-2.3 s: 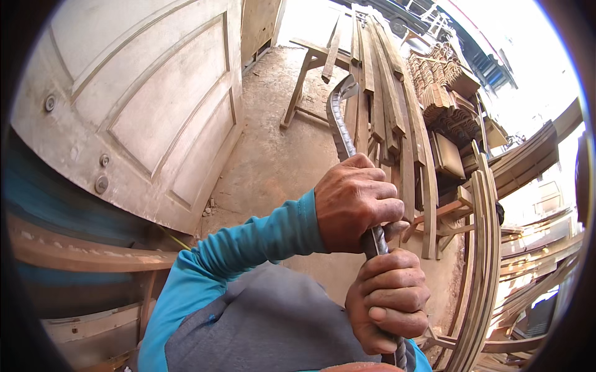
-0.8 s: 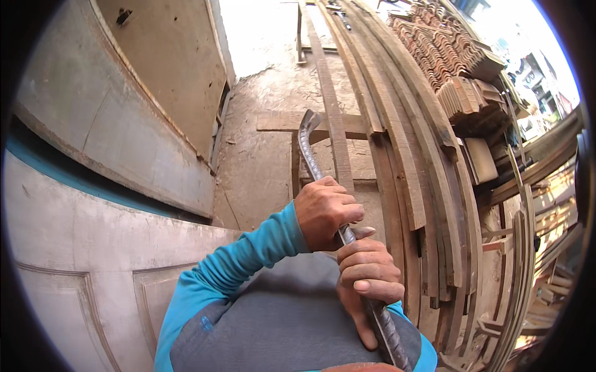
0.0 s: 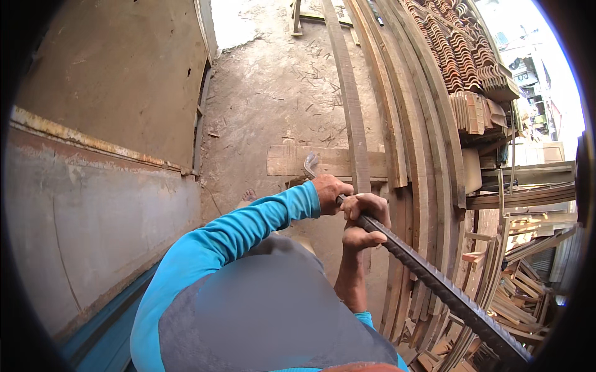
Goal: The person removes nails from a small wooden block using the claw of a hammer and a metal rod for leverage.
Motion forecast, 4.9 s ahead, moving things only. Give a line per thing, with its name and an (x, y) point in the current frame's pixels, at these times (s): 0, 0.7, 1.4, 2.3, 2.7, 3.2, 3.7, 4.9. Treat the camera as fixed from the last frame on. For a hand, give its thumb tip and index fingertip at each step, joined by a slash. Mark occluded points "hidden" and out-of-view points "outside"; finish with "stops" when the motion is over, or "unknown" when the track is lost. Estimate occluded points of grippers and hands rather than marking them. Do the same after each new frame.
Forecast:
ribbed steel crowbar: (372, 226) (431, 224) (394, 95) outside outside outside outside outside
left hand: (340, 204)/(342, 195) (348, 187)/(346, 183) (254, 145)/(251, 138) (231, 81)/(226, 85) (230, 68)/(225, 70) (240, 30)/(236, 32) outside/(276, 1) outside
right hand: (385, 244)/(361, 195) (479, 223)/(464, 187) (460, 82)/(442, 95) outside/(388, 5) outside outside outside outside

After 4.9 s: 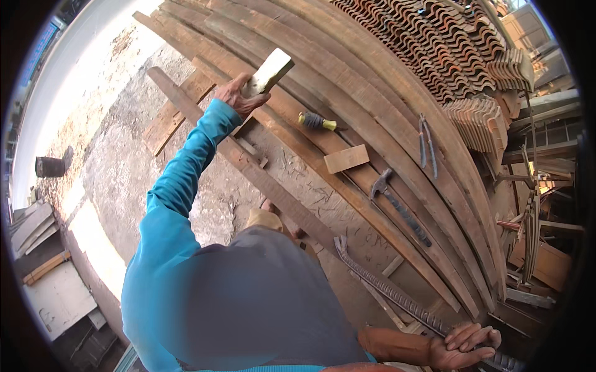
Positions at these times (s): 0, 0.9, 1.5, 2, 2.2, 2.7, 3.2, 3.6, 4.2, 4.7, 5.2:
ribbed steel crowbar: (430, 321) (452, 356) (429, 355) outside outside (366, 343) (346, 299) (320, 297) (310, 265) (349, 256) (357, 296)
pale oblong wooden block: (267, 73) (252, 176) (257, 172) (258, 174) (259, 175) (260, 173) (261, 172) (265, 172) (261, 173) (262, 175) (257, 174)
left hand: (266, 104)/(250, 89) (257, 192)/(240, 182) (262, 198)/(245, 191) (259, 199)/(244, 188) (261, 197)/(246, 185) (260, 197)/(246, 184) (257, 197)/(244, 185) (260, 198)/(248, 186) (259, 197)/(248, 185) (260, 198)/(249, 183) (255, 196)/(242, 187)
right hand: (487, 360)/(504, 335) outside/(474, 340) outside/(471, 350) outside/(448, 367) outside/(447, 369) outside (441, 345)/(427, 328) (437, 346)/(412, 328) (418, 339)/(408, 316) outside/(470, 370) outside

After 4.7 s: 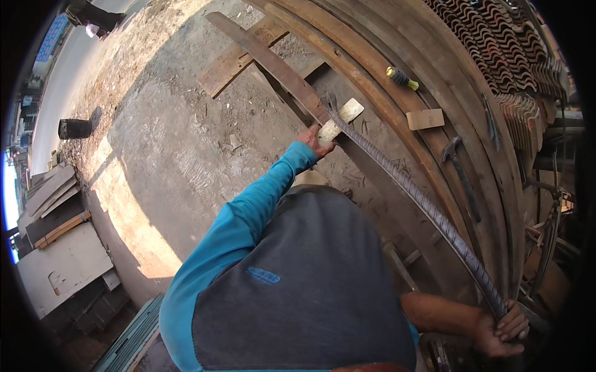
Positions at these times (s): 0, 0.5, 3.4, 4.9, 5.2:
ribbed steel crowbar: (428, 209) (451, 241) (494, 276) (390, 211) (380, 202)
left hand: (333, 145)/(320, 129) (326, 143)/(311, 132) (497, 263)/(496, 264) (303, 103)/(308, 91) (313, 101)/(313, 94)
right hand: (519, 349)/(521, 333) (517, 349)/(510, 340) unknown

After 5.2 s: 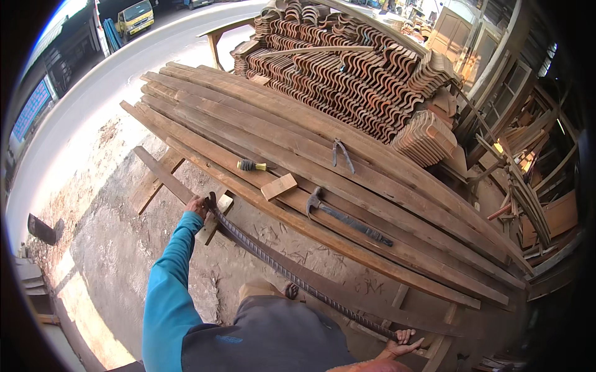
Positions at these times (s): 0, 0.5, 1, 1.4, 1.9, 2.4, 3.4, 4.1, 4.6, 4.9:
ribbed steel crowbar: (293, 277) (299, 283) (283, 263) (248, 240) (195, 244) (292, 227) (270, 238) (286, 251) (288, 253) (279, 250)
pale oblong wooden block: (214, 219) (214, 219) (214, 219) (214, 219) (214, 219) (214, 219) (214, 219) (214, 219) (220, 248) (211, 247)
left hand: (209, 206)/(208, 200) (203, 195)/(195, 183) (277, 262)/(277, 244) (276, 231)/(263, 226) (234, 229)/(207, 209) (241, 237)/(221, 221) (238, 285)/(231, 283) (256, 262)/(250, 262) (256, 260)/(251, 257) (260, 261)/(258, 265)
right hand: (426, 338)/(415, 335) (436, 347)/(424, 340) (486, 360)/(464, 351) outside/(357, 329) (391, 343)/(326, 289) (410, 234)/(336, 182) (276, 226)/(279, 233) (291, 230)/(302, 235) (286, 230)/(296, 234) (286, 235)/(293, 239)

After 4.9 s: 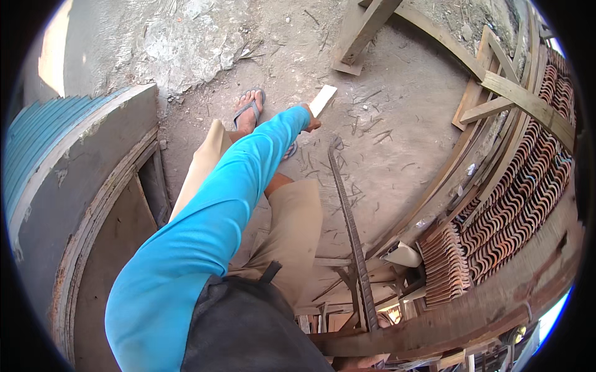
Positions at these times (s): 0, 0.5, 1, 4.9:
ribbed steel crowbar: (359, 256) (373, 328) outside hidden
pale oblong wooden block: (319, 103) (180, 143) (130, 341) outside
left hand: (314, 125)/(306, 117) (194, 150)/(183, 141) (156, 252)/(159, 214) (419, 308)/(447, 237)
right hand: (387, 333)/(381, 323) (381, 325)/(372, 316) outside unknown

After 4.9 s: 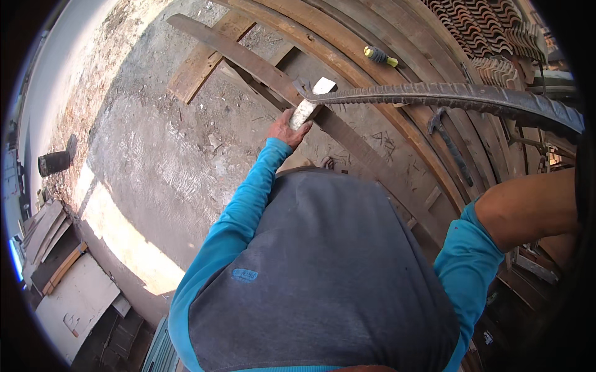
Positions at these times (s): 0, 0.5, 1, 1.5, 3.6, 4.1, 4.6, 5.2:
ribbed steel crowbar: hidden (434, 156) (437, 168) (468, 210) (495, 182) (492, 209) (481, 198) (450, 198)
left hand: (309, 124)/(294, 114) (314, 127)/(297, 120) (305, 128)/(288, 122) (301, 131)/(286, 123) (492, 172)/(503, 171) (484, 190)/(494, 190) (495, 206)/(494, 203) (477, 213)/(475, 211)

